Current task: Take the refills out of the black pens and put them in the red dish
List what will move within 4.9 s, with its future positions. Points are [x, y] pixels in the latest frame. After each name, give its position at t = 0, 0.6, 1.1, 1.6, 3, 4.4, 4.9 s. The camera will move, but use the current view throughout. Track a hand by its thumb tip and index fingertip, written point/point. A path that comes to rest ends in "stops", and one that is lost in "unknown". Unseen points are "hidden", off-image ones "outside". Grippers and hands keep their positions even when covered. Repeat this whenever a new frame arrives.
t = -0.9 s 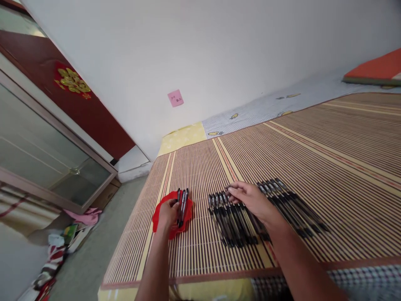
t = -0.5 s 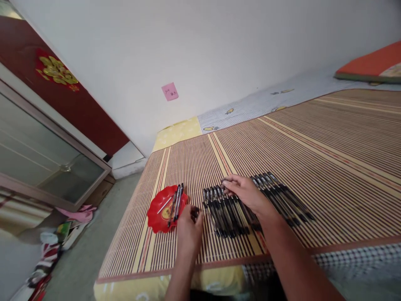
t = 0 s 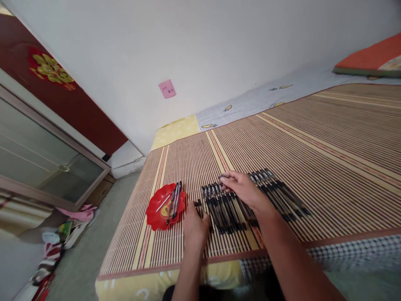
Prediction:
right hand: [219, 179]/[219, 180] [222, 177]/[222, 178] [224, 176]/[223, 176] [225, 175]/[224, 176] [222, 177]/[222, 177] [200, 196]/[201, 195] [199, 199]/[201, 197]

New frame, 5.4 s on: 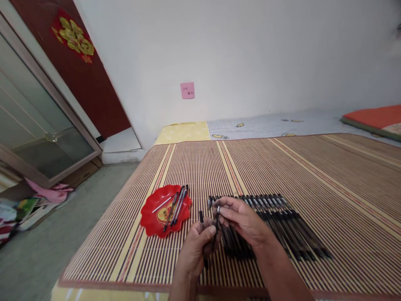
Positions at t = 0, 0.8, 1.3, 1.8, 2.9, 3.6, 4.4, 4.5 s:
black pen: [203, 232] [203, 232] [209, 227] [209, 227] [208, 225] [210, 231] stops
thin pen refill: [217, 224] [218, 220] [229, 204] [228, 202] [217, 212] hidden hidden hidden
left hand: [217, 227]/[214, 226] [201, 213]/[210, 226] [220, 227]/[219, 229] [221, 228]/[219, 229] [216, 225]/[213, 231] [212, 222]/[213, 222] stops
right hand: [218, 209]/[214, 206] [219, 203]/[221, 204] [239, 187]/[240, 187] [241, 185]/[241, 185] [221, 198]/[219, 198] [213, 210]/[214, 209] [215, 205]/[212, 205] [214, 205]/[214, 206]

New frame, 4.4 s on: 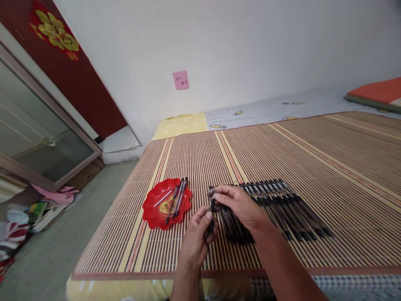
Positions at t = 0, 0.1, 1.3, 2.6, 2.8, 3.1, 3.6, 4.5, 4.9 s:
black pen: [210, 222] [210, 223] [211, 222] [192, 207] [191, 207] [194, 208] [196, 210] [204, 211] [207, 210]
pen cap: hidden hidden hidden hidden [204, 208] [202, 212] [216, 191] [211, 196] [210, 196]
left hand: [212, 212]/[213, 211] [212, 211]/[213, 211] [213, 212]/[213, 210] [197, 205]/[195, 202] [196, 206]/[195, 202] [195, 205]/[198, 205] [200, 207]/[200, 206] [211, 212]/[206, 207] [211, 211]/[207, 209]
right hand: [213, 195]/[211, 195] [212, 195]/[213, 196] [213, 196]/[212, 196] [211, 203]/[205, 202] [212, 201]/[204, 200] [203, 208]/[201, 210] [216, 192]/[213, 188] [211, 196]/[207, 190] [209, 198]/[210, 194]

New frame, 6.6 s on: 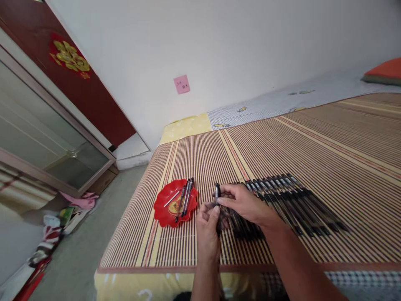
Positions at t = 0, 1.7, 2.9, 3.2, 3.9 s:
black pen: [218, 209] [222, 198] [226, 210] stops
black pen: hidden hidden [171, 193] [175, 193] [203, 202]
pen cap: [217, 191] [230, 179] hidden hidden hidden
right hand: [217, 199]/[217, 200] [224, 188]/[223, 188] [227, 184]/[223, 184] [225, 185]/[223, 184] [262, 159]/[257, 160]

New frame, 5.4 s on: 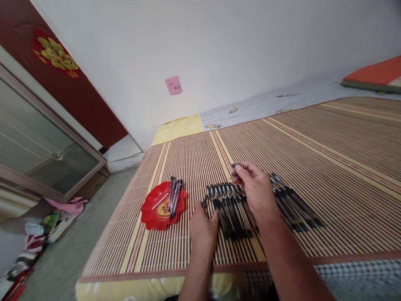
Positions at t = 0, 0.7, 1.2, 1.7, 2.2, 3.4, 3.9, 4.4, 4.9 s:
black pen: [204, 205] [205, 202] [205, 202] [207, 202] [209, 204] [193, 201] [189, 201] [206, 198] [208, 201]
thin pen refill: hidden hidden hidden hidden hidden [205, 198] [203, 200] [221, 179] [225, 177]
left hand: [213, 211]/[205, 208] [211, 211]/[205, 207] [211, 211]/[206, 207] [213, 209]/[207, 206] [214, 209]/[209, 209] [208, 202]/[204, 201] [204, 202]/[200, 200] [205, 199]/[209, 196] [209, 201]/[211, 199]
right hand: [235, 166]/[233, 166] [239, 164]/[236, 165] [239, 163]/[237, 165] [239, 163]/[236, 164] [239, 163]/[236, 165] [206, 193]/[206, 194] [202, 194]/[204, 193] [230, 167]/[231, 166] [235, 164]/[235, 163]

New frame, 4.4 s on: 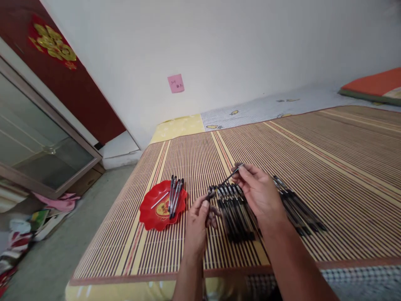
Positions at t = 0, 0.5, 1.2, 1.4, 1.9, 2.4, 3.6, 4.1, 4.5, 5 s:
black pen: [209, 198] [211, 202] [212, 213] [210, 213] [209, 214] [210, 215] stops
thin pen refill: [226, 179] [230, 178] [222, 187] hidden hidden hidden hidden hidden hidden hidden
left hand: [209, 200]/[212, 196] [213, 201]/[214, 199] [213, 204]/[216, 205] [211, 203]/[213, 206] [211, 202]/[212, 205] [213, 202]/[214, 206] [215, 205]/[213, 203] [217, 206]/[214, 203] stops
right hand: [237, 167]/[237, 167] [241, 165]/[241, 164] [227, 175]/[224, 173] [216, 189]/[213, 187] [214, 189]/[209, 187] [214, 189]/[214, 190] [217, 189]/[212, 189] [216, 189]/[214, 189] [215, 189]/[214, 190] [215, 186]/[218, 192]

